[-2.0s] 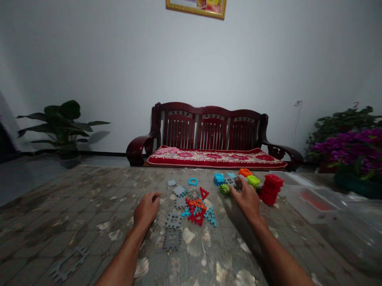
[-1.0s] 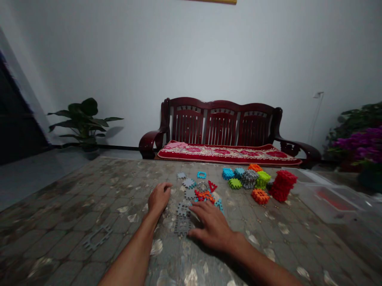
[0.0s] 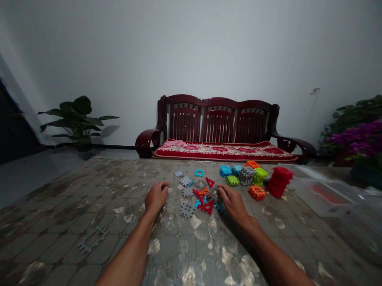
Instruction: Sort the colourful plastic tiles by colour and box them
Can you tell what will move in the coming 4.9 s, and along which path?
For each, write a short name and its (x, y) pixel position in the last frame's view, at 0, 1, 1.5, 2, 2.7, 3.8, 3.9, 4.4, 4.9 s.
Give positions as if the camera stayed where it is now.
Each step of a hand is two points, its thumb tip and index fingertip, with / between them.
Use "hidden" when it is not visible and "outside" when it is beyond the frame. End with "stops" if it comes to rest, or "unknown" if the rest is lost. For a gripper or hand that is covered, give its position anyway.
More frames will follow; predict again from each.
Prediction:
dark grey openwork square tile: (219, 199) (223, 192) (220, 194) (223, 194) (229, 193) (233, 194) stops
grey openwork square tile: (200, 184) (200, 184) (200, 184) (200, 184) (200, 184) (199, 185) (199, 185) (231, 183) (233, 191)
right hand: (220, 189)/(213, 188) (231, 198)/(223, 189) (220, 199)/(217, 196) (225, 199)/(224, 198) (232, 198)/(231, 194) (201, 188)/(202, 183) (201, 186)/(201, 183) (232, 184)/(232, 191) (238, 190)/(239, 192)

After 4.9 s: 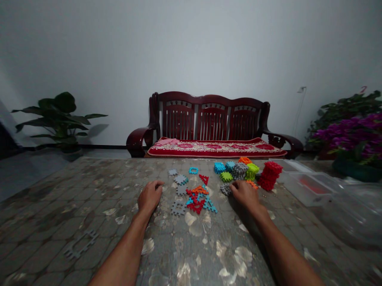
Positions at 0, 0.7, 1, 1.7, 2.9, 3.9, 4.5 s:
grey openwork square tile: (226, 188) (227, 185) (240, 166) (239, 165) (240, 165) (240, 165) hidden
solid grey square tile: (180, 180) (180, 180) (180, 180) (180, 180) (180, 180) (208, 170) (241, 163)
right hand: (231, 186)/(233, 187) (229, 189)/(231, 183) (241, 169)/(245, 164) (237, 170)/(244, 158) (204, 178)/(203, 172) (209, 175)/(210, 166) (241, 164)/(244, 159)

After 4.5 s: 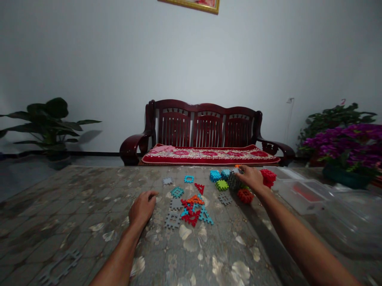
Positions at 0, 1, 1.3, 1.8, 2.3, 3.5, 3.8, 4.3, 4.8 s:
solid grey square tile: (168, 181) (166, 183) (168, 188) (196, 188) (205, 198) (204, 195) (205, 191) (238, 168) (235, 171)
right hand: (236, 172)/(239, 167) (166, 191)/(164, 184) (172, 190)/(170, 190) (197, 188)/(195, 191) (210, 196)/(209, 190) (204, 201)/(207, 189) (208, 197)/(208, 184) (240, 170)/(242, 160) (235, 174)/(242, 167)

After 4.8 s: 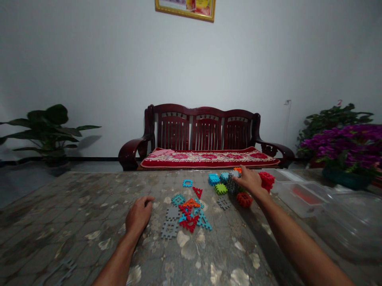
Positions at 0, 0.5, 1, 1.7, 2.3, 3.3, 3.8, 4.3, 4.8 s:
grey perforated square tile: (169, 230) (169, 230) (169, 230) (166, 232) (204, 200) (204, 198) (203, 199) (216, 189) (223, 200)
right hand: (234, 177)/(240, 170) (225, 181)/(228, 171) (177, 214)/(169, 207) (164, 244)/(165, 236) (205, 205)/(197, 191) (208, 204)/(207, 194) (208, 204)/(206, 193) (217, 196)/(219, 185) (227, 206)/(228, 194)

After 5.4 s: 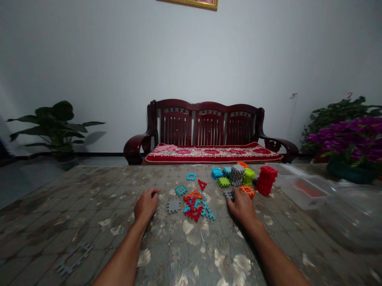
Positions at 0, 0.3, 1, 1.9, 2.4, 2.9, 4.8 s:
solid grey square tile: (174, 206) (174, 206) (180, 206) (194, 199) (194, 202) (203, 197) hidden
left hand: (155, 194)/(159, 192) (163, 195)/(165, 193) (179, 201)/(180, 194) (165, 195)/(169, 191) stops
right hand: (230, 199)/(233, 190) (226, 198)/(225, 189) (215, 205)/(209, 202) (197, 204)/(194, 192) (195, 208)/(192, 195) (205, 203)/(200, 190) unknown

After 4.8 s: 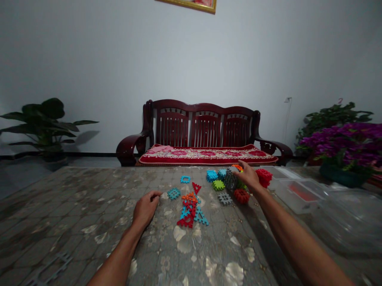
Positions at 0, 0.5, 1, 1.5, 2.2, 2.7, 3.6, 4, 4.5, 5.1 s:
grey perforated square tile: (224, 198) (224, 197) (232, 169) (233, 170) hidden hidden hidden hidden hidden hidden
solid grey square tile: hidden (234, 171) hidden hidden (227, 188) (222, 200) stops

